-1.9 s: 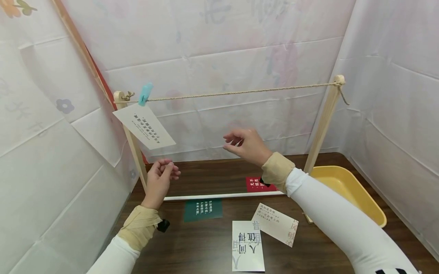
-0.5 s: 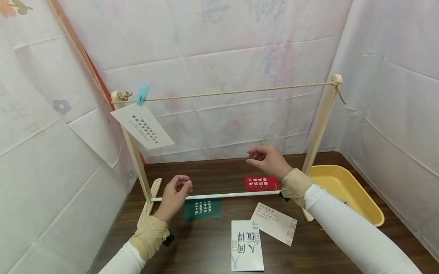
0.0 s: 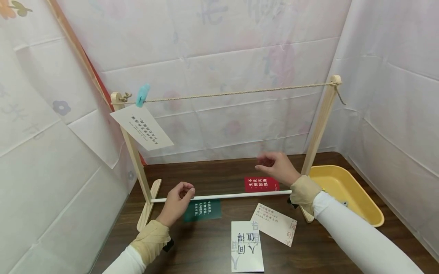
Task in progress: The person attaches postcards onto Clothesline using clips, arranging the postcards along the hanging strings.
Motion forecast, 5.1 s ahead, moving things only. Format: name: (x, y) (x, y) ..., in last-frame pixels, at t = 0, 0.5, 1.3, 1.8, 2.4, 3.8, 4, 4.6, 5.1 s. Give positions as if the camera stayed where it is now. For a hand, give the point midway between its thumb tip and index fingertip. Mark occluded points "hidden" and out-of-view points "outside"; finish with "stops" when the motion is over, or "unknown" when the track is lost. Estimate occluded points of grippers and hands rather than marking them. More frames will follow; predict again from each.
dark green postcard: (202, 210) (202, 210) (202, 210) (202, 210) (202, 210) (204, 220) stops
left hand: (188, 189) (192, 198) (197, 206) (201, 212) (201, 217) stops
right hand: (251, 165) (262, 169) (275, 175) (283, 181) (290, 186) (319, 190) (321, 192) (330, 201) (332, 203)

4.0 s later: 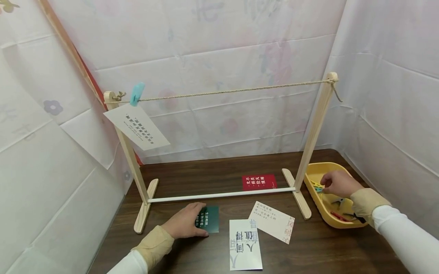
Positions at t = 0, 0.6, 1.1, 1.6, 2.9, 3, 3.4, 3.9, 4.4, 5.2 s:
dark green postcard: (202, 220) (201, 220) (201, 218) (199, 220) (193, 221) (193, 220) (192, 217) (191, 216) (192, 214) (193, 204)
silver metal clip: (338, 202) hidden hidden hidden hidden hidden (325, 195) (320, 188) (318, 185) (309, 181)
left hand: (201, 220) (200, 218) (200, 218) (199, 222) (193, 214) (193, 214) (191, 213) (191, 212) (193, 207) (188, 199)
right hand: (318, 190) (327, 198) (329, 200) (330, 200) (325, 199) (326, 199) (320, 196) (315, 192) (314, 188) (304, 186)

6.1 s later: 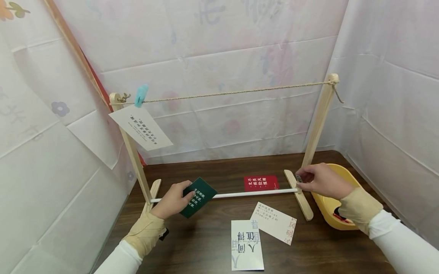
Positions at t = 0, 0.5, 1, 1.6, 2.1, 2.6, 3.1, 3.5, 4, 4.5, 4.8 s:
dark green postcard: (196, 198) (198, 193) (197, 187) (198, 182) (197, 177) (196, 174) (194, 169) (193, 164) (193, 156) (190, 149) (189, 147)
silver metal clip: (299, 179) (294, 176) (289, 173) (284, 169) (278, 163) (273, 161) (268, 157) (263, 154) (259, 150) (255, 146) (252, 143)
left hand: (190, 194) (190, 188) (189, 183) (189, 178) (186, 173) (186, 170) (184, 164) (182, 158) (182, 151) (178, 143) (177, 140)
right hand: (292, 183) (287, 181) (284, 177) (278, 172) (272, 167) (267, 166) (262, 162) (257, 158) (254, 153) (251, 149) (247, 146)

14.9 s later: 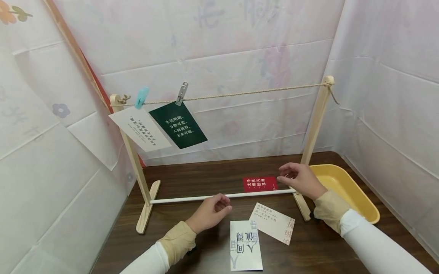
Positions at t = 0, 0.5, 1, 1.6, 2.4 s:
left hand: (225, 207) (233, 220) (236, 234) (239, 245) (237, 239)
right hand: (274, 176) (280, 182) (290, 187) (304, 186) (316, 184)

